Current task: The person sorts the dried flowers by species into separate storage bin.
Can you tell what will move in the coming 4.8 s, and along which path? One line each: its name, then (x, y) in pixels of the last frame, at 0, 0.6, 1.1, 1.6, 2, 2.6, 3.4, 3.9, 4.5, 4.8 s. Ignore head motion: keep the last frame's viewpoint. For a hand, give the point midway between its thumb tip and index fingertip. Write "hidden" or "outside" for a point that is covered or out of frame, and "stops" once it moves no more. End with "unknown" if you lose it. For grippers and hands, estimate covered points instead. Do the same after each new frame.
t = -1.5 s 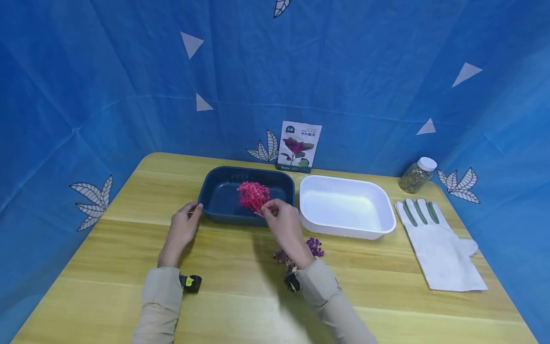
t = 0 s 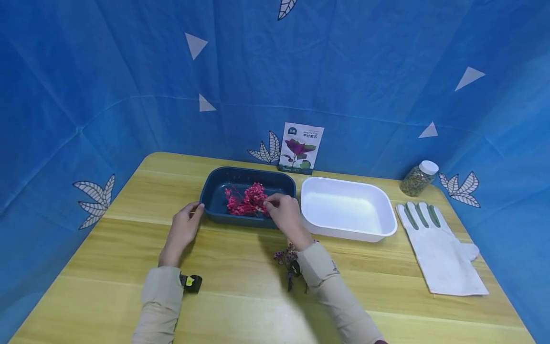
left hand: (205, 202) (205, 202) (199, 194) (240, 201) (281, 229) (308, 253) (319, 267) (315, 272) (289, 260) (283, 266)
right hand: (267, 201) (296, 200) (347, 208) (384, 217) (397, 225) stops

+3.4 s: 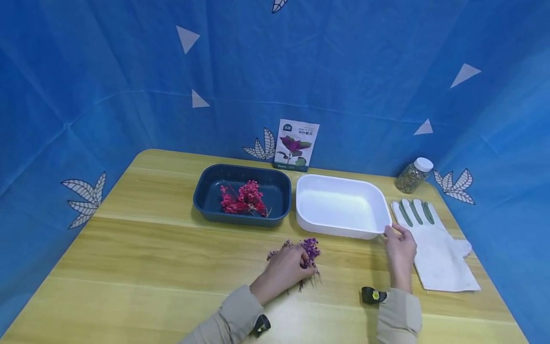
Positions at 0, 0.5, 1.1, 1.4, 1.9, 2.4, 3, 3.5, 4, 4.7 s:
sparse purple dried flower sprig: (274, 255) (274, 255) (274, 255) (282, 256) (281, 250) (285, 249) (289, 241) (300, 226) (305, 227) (312, 198)
small purple dried flower sprig: (298, 268) (298, 268) (298, 268) (298, 268) (298, 268) (298, 268) (298, 268) (283, 251) (292, 259) (291, 258)
left hand: (313, 266) (310, 271) (283, 258) (278, 265) (274, 246) (274, 264) (282, 254) (293, 241) (297, 244) (308, 216)

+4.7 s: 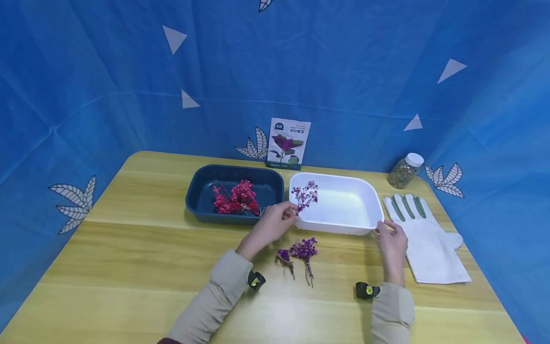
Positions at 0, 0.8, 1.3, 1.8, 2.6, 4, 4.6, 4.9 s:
small purple dried flower sprig: (284, 257) (284, 257) (284, 257) (284, 257) (290, 260) (308, 214) stops
left hand: (301, 214) (303, 200) (294, 227) (293, 252) (288, 257) (304, 211) (310, 241) (308, 249)

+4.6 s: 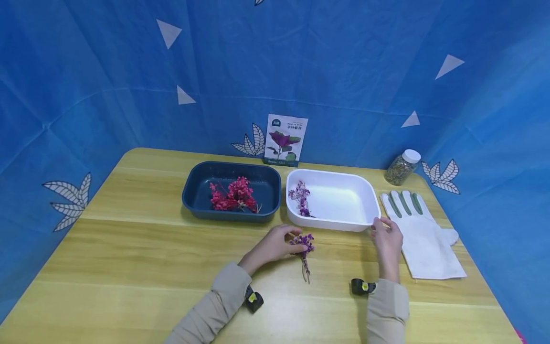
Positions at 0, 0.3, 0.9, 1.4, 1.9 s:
dense purple dried flower sprig: (302, 245) (302, 245) (300, 240) (303, 205) (303, 199)
left hand: (306, 238) (305, 245) (300, 245) (305, 211) (307, 202)

